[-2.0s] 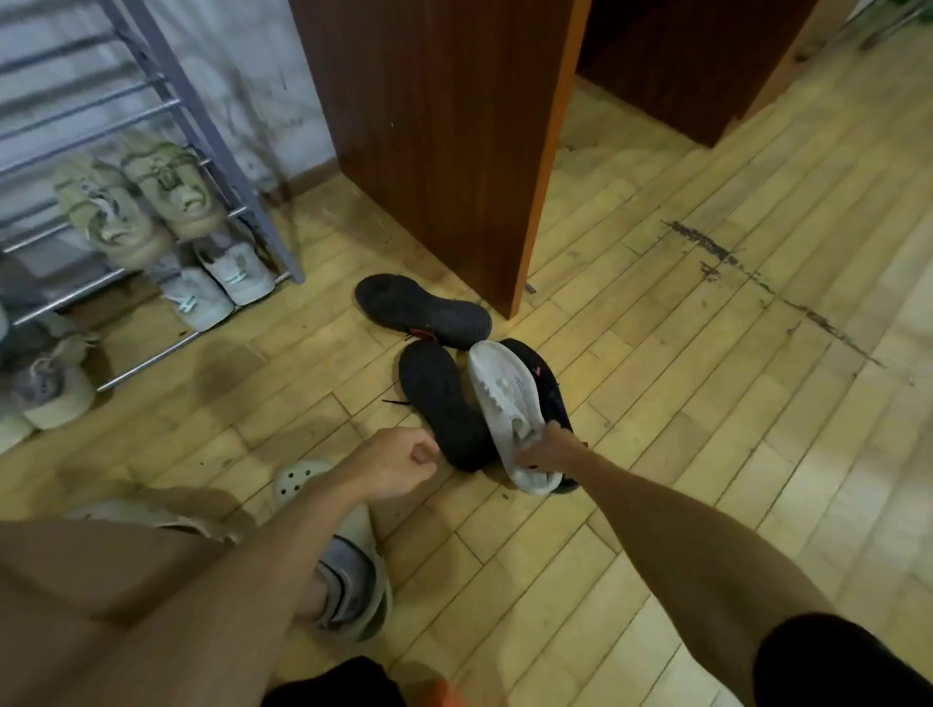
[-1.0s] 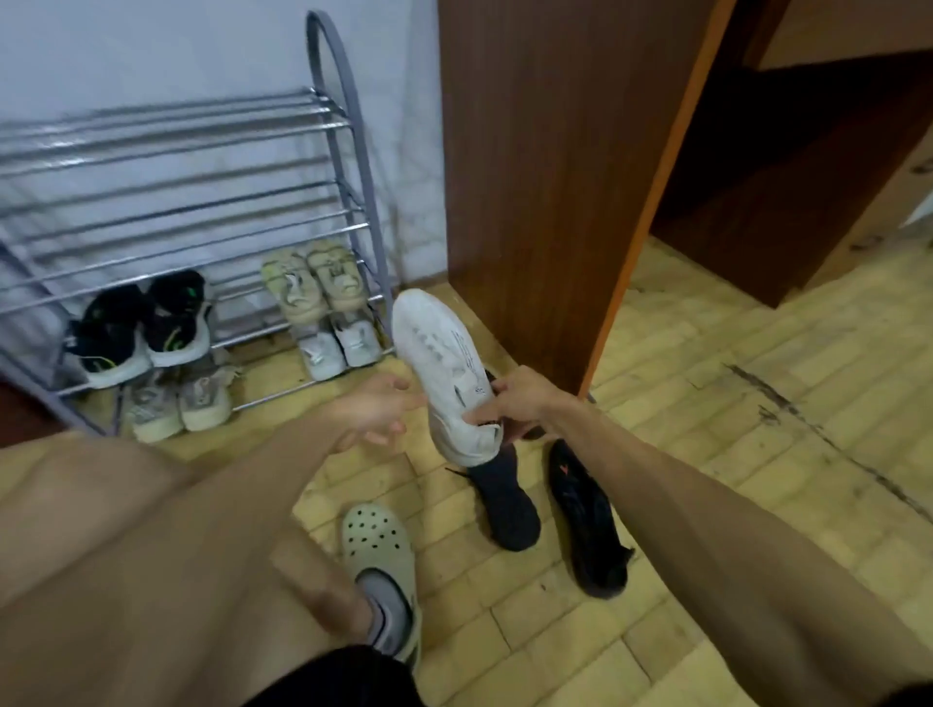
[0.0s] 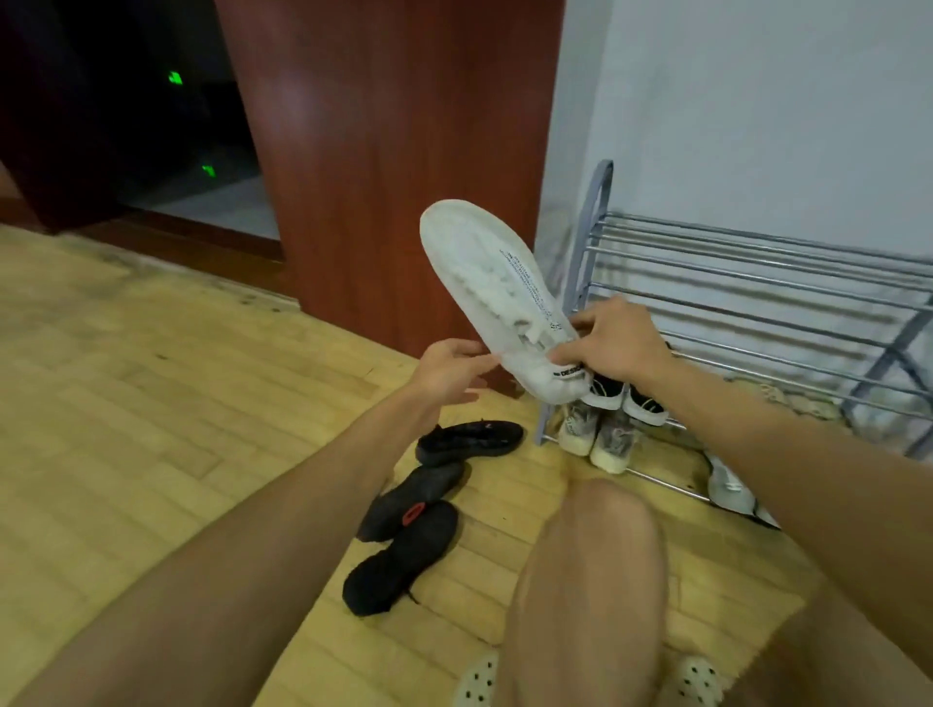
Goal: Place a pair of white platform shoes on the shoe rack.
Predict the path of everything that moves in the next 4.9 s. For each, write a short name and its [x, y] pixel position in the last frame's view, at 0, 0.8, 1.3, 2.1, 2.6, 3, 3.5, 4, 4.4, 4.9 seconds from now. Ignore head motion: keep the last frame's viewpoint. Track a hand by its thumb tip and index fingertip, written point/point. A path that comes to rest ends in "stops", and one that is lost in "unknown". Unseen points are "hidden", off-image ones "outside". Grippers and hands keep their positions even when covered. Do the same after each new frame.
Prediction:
white platform shoe: [503, 299] [409, 470] [419, 489] [423, 497] [420, 490] [465, 420] [680, 387] [699, 332] [684, 320] [682, 314]
white platform shoe: hidden [329, 490] [340, 491] [334, 527] [321, 516] [397, 413] [602, 362] [643, 315] [629, 308] [628, 317]
left hand: [499, 354]/[488, 350] [324, 542]/[315, 520] [319, 541]/[299, 502] [350, 558]/[318, 580] [325, 559]/[315, 565] [397, 455]/[391, 459] [600, 397]/[584, 399] [643, 324]/[628, 319] [620, 310]/[618, 303] [595, 317]/[580, 314]
right hand: [546, 359]/[559, 343] [414, 499]/[420, 500] [425, 519]/[435, 524] [423, 532]/[436, 536] [433, 517]/[440, 515] [477, 449]/[491, 455] [693, 426]/[705, 433] [708, 348]/[714, 346] [689, 324]/[700, 327] [681, 339]/[683, 350]

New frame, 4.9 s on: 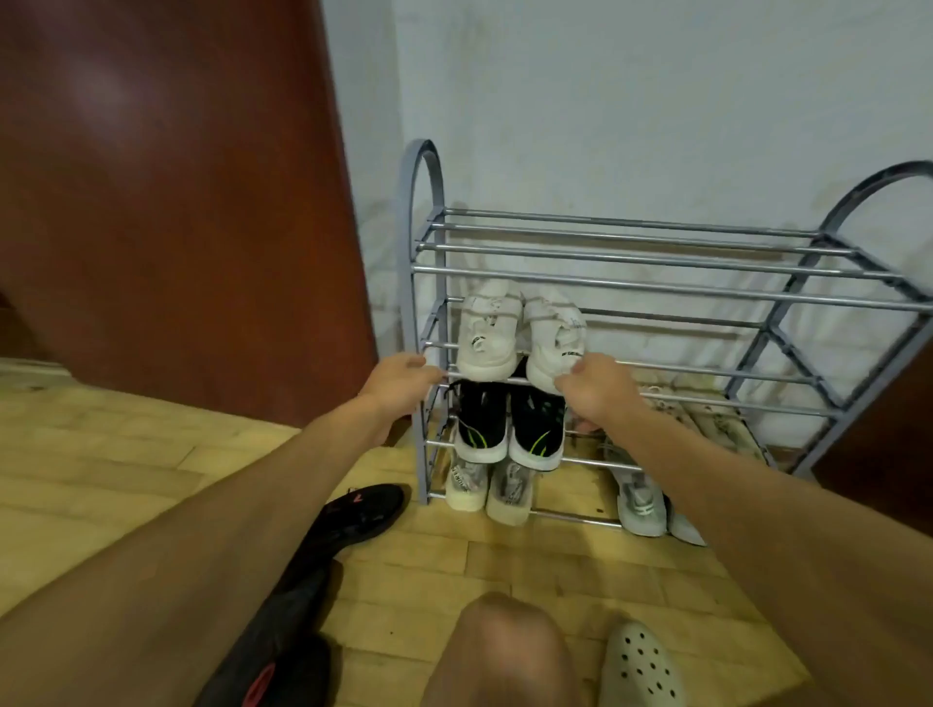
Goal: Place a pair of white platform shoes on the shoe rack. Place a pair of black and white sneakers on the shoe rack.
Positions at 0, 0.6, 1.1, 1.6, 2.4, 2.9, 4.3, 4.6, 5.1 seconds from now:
black and white patterned sneaker: [303, 673] [303, 673] outside outside outside outside [788, 368] outside outside
left hand: [443, 367]/[426, 360] [210, 684]/[218, 674] outside outside outside outside [819, 565]/[816, 518] outside outside
right hand: [558, 378]/[563, 389] [290, 650]/[297, 654] [299, 696]/[310, 683] outside outside outside/[358, 705] [879, 547]/[833, 509] outside outside

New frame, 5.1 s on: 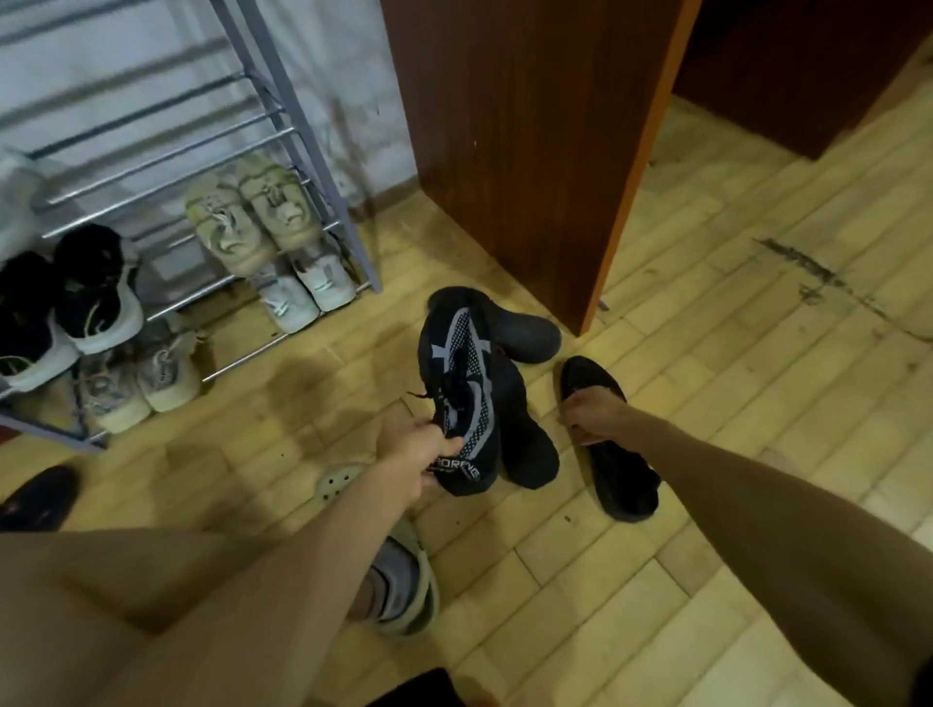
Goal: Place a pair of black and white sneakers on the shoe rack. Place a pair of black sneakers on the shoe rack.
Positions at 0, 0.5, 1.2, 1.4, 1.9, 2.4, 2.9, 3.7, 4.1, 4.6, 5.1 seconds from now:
black and white patterned sneaker: [458, 394] [407, 425] [397, 441] [408, 441] [389, 400] [293, 297] [124, 177] [163, 148] [171, 145] [155, 134] [155, 134]
black and white patterned sneaker: [520, 427] [494, 409] [476, 462] [479, 462] [484, 473] [383, 306] [238, 169] [212, 110] [220, 107] stops
left hand: [462, 447]/[455, 428] [419, 467]/[408, 464] [411, 480]/[403, 481] [413, 476]/[403, 479] [400, 446]/[385, 448] [292, 353]/[271, 341] [101, 201]/[64, 196] [130, 136]/[122, 145] [107, 114]/[130, 149] [330, 212]/[339, 216] [521, 420]/[524, 415]
right hand: [562, 419]/[566, 422] [524, 460]/[539, 426] [504, 476]/[520, 441] [492, 488]/[509, 446] [522, 482]/[523, 465] [428, 346]/[424, 325] [277, 199]/[293, 182] [222, 102]/[238, 111] [229, 105]/[248, 127] [402, 248]/[403, 247] [611, 430]/[622, 425]

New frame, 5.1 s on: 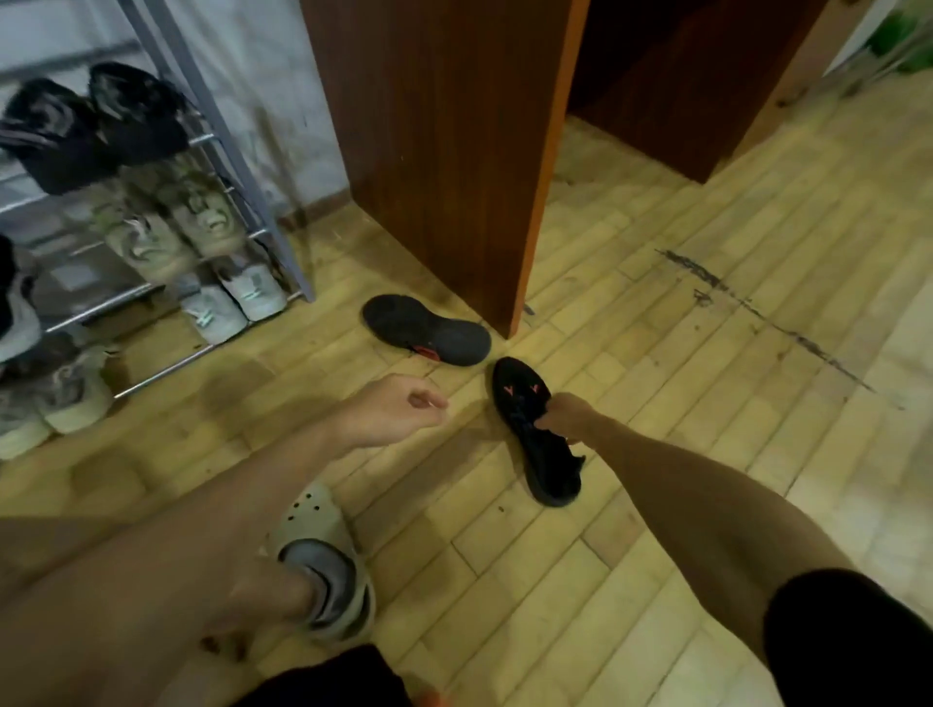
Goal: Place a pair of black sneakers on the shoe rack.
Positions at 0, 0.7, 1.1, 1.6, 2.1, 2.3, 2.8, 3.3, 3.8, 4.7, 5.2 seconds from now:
black sneaker with small orange marks: [535, 430] [505, 428] [443, 405] [105, 278] outside outside outside outside outside outside hidden
left hand: [447, 411]/[451, 407] [433, 433]/[431, 432] [355, 389]/[349, 394] [107, 343]/[96, 350] outside outside outside outside outside outside unknown
right hand: [536, 421]/[546, 417] [508, 479]/[523, 464] [423, 429]/[437, 423] [113, 344]/[154, 342] outside outside outside outside outside outside outside

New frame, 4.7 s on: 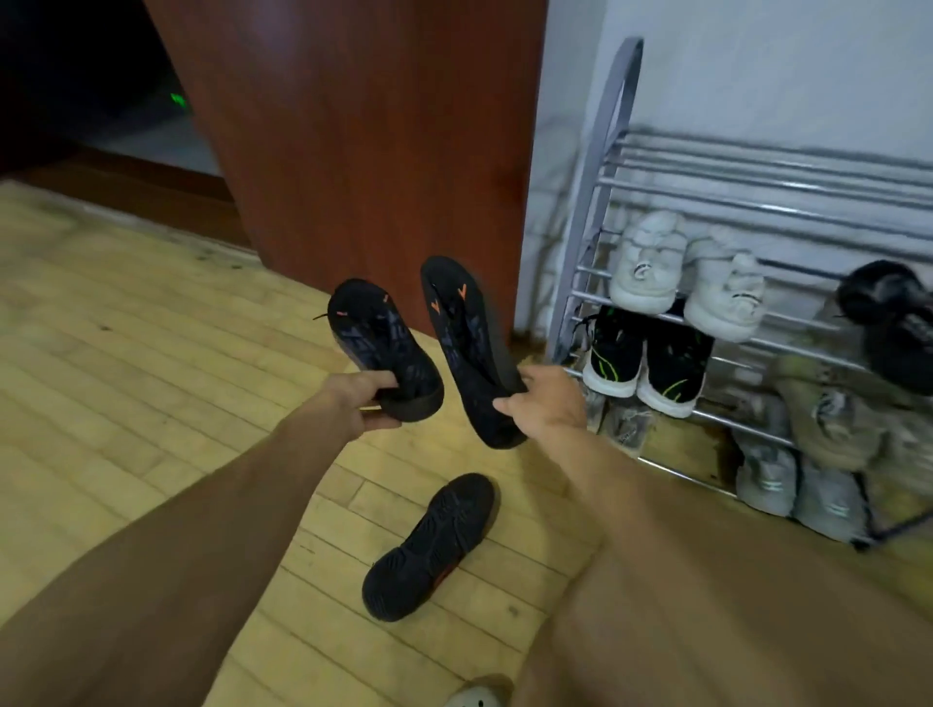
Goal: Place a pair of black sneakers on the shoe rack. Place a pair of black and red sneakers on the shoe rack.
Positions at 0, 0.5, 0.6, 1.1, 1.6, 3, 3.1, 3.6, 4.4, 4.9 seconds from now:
black sneaker with small orange marks: [474, 350] [661, 83] [754, 54] [828, 157] [798, 171] hidden hidden hidden hidden hidden
black sneaker with small orange marks: [385, 350] [505, 98] [585, 49] [709, 126] [699, 159] hidden hidden hidden hidden hidden
black and red sneaker: [430, 545] [430, 545] [430, 545] [430, 545] [430, 545] [430, 545] [430, 545] [434, 546] [448, 600] [445, 603]
left hand: [400, 385]/[394, 384] [503, 199]/[470, 179] [571, 153]/[539, 130] [701, 136]/[697, 128] [696, 139]/[686, 145] [416, 550]/[410, 538] [411, 561]/[401, 542] [420, 588]/[403, 553] [417, 632]/[405, 573] [389, 650]/[403, 582]
right hand: [492, 398]/[503, 379] [715, 181]/[729, 140] [805, 132]/[812, 121] [859, 172]/[861, 183] [851, 150]/[844, 185] [469, 527]/[478, 531] [472, 524]/[478, 524] [476, 517]/[481, 511] [515, 537]/[513, 545] [516, 540]/[513, 548]

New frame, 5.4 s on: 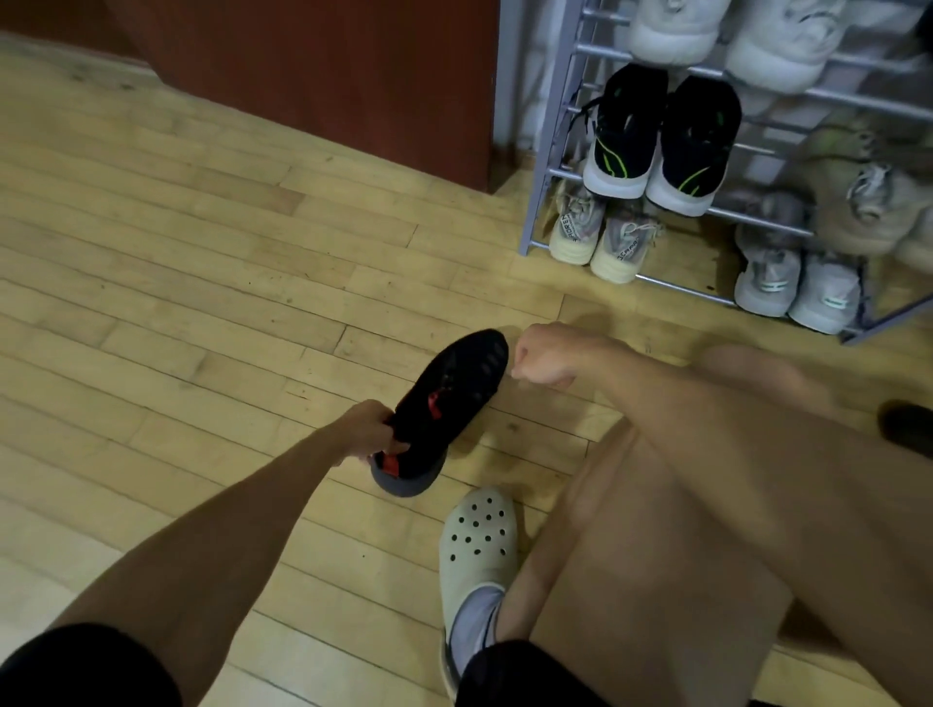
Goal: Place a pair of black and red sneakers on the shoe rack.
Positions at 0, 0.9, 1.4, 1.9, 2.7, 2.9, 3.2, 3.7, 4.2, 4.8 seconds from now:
black and red sneaker: [442, 410] outside outside outside [833, 449] [816, 440] [852, 453] outside outside outside
black and red sneaker: hidden outside outside outside [854, 492] [839, 490] [852, 495] outside outside outside
left hand: [402, 447]/[397, 442] outside outside [919, 515]/[888, 485] [826, 497]/[799, 468] [809, 486]/[780, 464] [828, 490]/[835, 477] outside outside outside
right hand: [517, 370]/[522, 381] outside outside outside [914, 556]/outside [861, 547]/[899, 541] [882, 555]/[874, 552] outside outside outside

